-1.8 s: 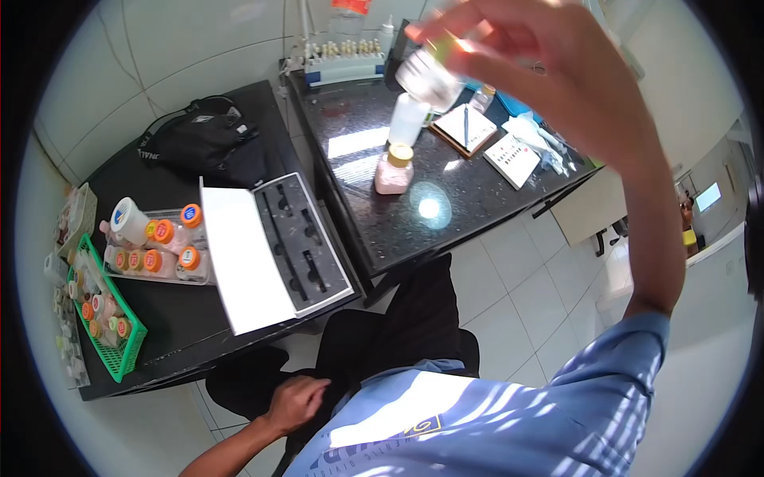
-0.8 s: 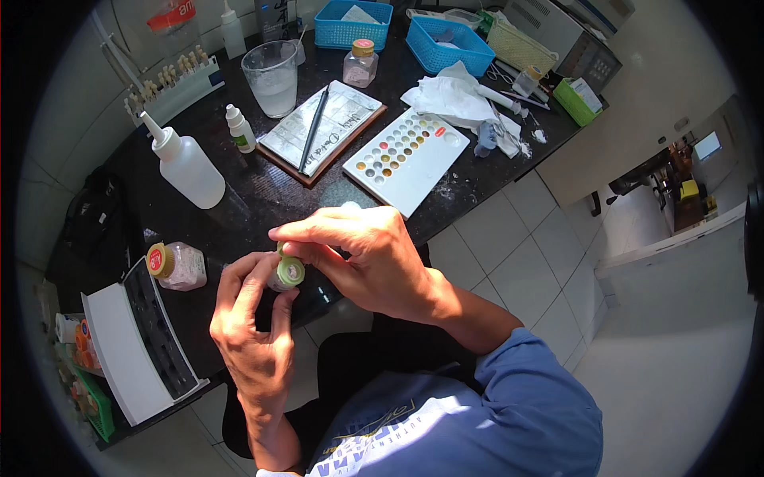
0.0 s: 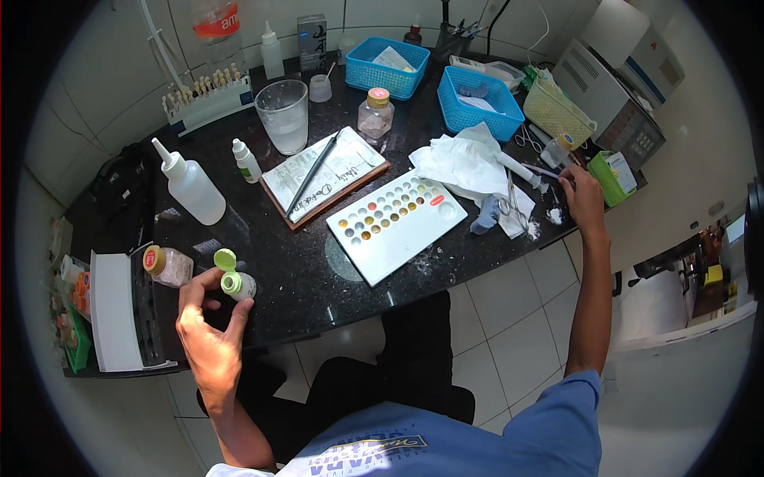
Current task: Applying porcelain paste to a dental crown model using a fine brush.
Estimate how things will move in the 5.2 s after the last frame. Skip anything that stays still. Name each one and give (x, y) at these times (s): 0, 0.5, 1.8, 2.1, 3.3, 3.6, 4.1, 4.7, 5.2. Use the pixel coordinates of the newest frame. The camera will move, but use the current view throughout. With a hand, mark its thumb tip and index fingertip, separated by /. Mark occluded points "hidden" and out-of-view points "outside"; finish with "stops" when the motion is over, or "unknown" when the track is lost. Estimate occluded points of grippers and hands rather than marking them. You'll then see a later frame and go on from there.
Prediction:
small jar with green flip cap: (239, 286) (234, 276) stops
lilac plastic spatula: (546, 173) (533, 102) (463, 86) (560, 361) (509, 141) (526, 137) (431, 99) (424, 99) (448, 236)
wood-edged white mixing palette: (325, 176) (325, 176) (325, 176) (325, 176) (325, 176) (325, 176) (345, 161) (331, 166) (334, 167)
dark fine brush: (313, 173) (313, 173) (313, 173) (313, 173) (313, 173) (313, 173) (316, 164) (320, 155) (313, 146)
crumpled white tissue: (468, 163) (468, 163) (468, 163) (468, 163) (481, 160) (475, 150) (447, 135) stops
left hand: (246, 303)/(224, 278) (249, 288)/(206, 245) (221, 301)/(201, 260) (208, 306)/(174, 271) (465, 138)/(469, 128) (451, 133)/(456, 125) (352, 184)/(330, 134) (333, 201)/(299, 146) (336, 206)/(292, 143)
right hand: (566, 178)/(567, 175) (564, 121)/(558, 108) (545, 70)/(534, 67) (578, 358)/(582, 359) (512, 142)/(515, 138) (543, 143)/(545, 141) (426, 119)/(445, 99) (414, 124)/(431, 102) (451, 236)/(468, 206)

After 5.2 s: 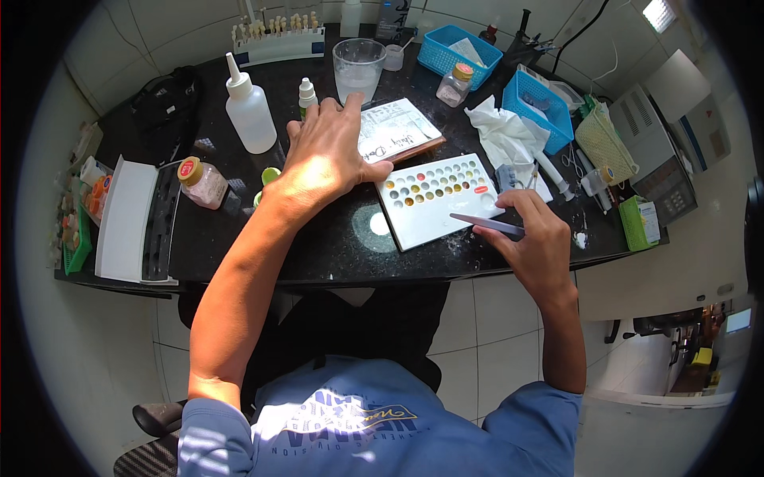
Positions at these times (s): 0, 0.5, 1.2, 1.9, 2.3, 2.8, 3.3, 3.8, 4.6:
small jar with green flip cap: (259, 198) (259, 198) (259, 198) (259, 198) (259, 198) (246, 228) (261, 228) (299, 222) (255, 224)
lilac plastic spatula: (487, 223) (468, 186) (540, 190) (508, 116) (545, 114) (419, 165) (469, 140) (501, 177) (449, 192)
wood-edged white mixing palette: (388, 134) (398, 134) (418, 148) (391, 157) stops
dark fine brush: (375, 107) (373, 94) (378, 123) (414, 156) stops
left hand: (380, 170)/(353, 100) (385, 175)/(358, 93) (413, 187)/(383, 116) (433, 221)/(416, 151) (295, 227)/(258, 191) (264, 242)/(248, 209) (278, 249)/(267, 207) (298, 237)/(325, 210) (261, 246)/(238, 205)
right hand: (482, 228)/(505, 205) (467, 197)/(494, 175) (539, 195)/(554, 181) (512, 134)/(516, 125) (520, 134)/(532, 121) (433, 168)/(421, 154) (464, 150)/(466, 140) (485, 181)/(487, 169) (429, 205)/(444, 196)

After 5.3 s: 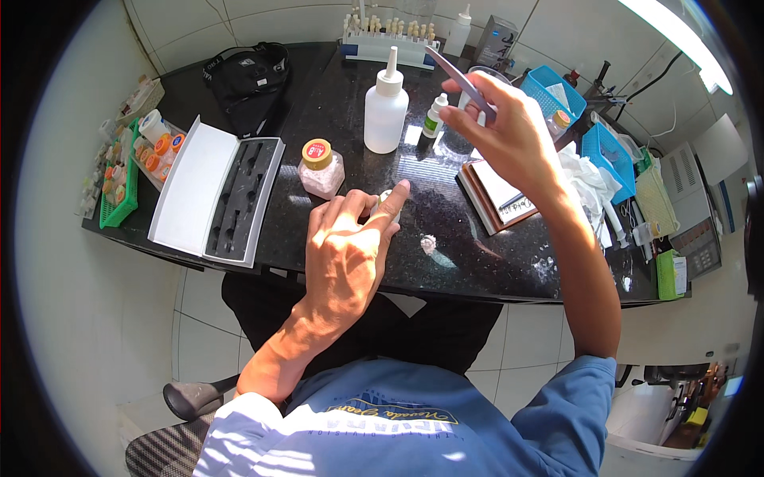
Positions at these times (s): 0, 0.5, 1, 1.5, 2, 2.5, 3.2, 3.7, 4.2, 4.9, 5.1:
small jar with green flip cap: (384, 205) (392, 184) (390, 175) stops
lilac plastic spatula: (460, 79) (419, 58) (527, 147) (568, 237) (591, 238) (509, 251) (464, 255) (450, 261) (458, 260) (446, 270) (454, 265)
white squeeze bottle with nozzle: (386, 114) (400, 109) (454, 211) (360, 286) (349, 298) (333, 292) (287, 266) (295, 269) (301, 272) (307, 276) (307, 276)
left hand: (388, 227)/(406, 185) (387, 196)/(393, 166) (432, 296)/(372, 196) (350, 318)/(334, 265) (338, 329)/(330, 274) (336, 326)/(308, 269) (311, 311)/(260, 257) (313, 313)/(265, 260) (318, 316)/(266, 260) (322, 318)/(275, 262) (322, 319)/(275, 263)
right hand: (448, 113)/(459, 98) (394, 105)/(426, 89) (446, 222)/(521, 214) (537, 276)/(542, 236) (574, 261)/(566, 239) (525, 267)/(519, 237) (490, 278)/(480, 254) (480, 287)/(465, 260) (485, 286)/(472, 262) (475, 300)/(460, 270) (481, 297)/(468, 267)

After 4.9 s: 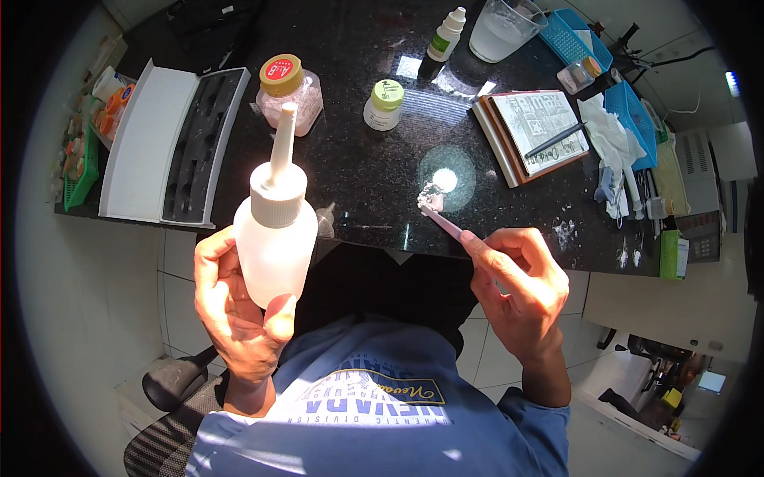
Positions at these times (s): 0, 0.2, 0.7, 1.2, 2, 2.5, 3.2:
lilac plastic spatula: (452, 229) (463, 223) (483, 219) (467, 224) (468, 211) (459, 225) (461, 223)
white squeeze bottle with nozzle: (276, 241) (276, 241) (281, 242) (282, 244) (276, 242) (235, 238) (246, 11)
left hand: (296, 300)/(235, 227) (297, 301)/(236, 227) (300, 304)/(239, 227) (302, 308)/(239, 226) (298, 313)/(236, 227) (284, 307)/(221, 224) (260, 22)/outside
right hand: (485, 267)/(473, 232) (491, 263)/(482, 228) (499, 249)/(490, 219) (490, 259)/(480, 230) (493, 238)/(483, 206) (483, 268)/(474, 232) (487, 257)/(479, 226)

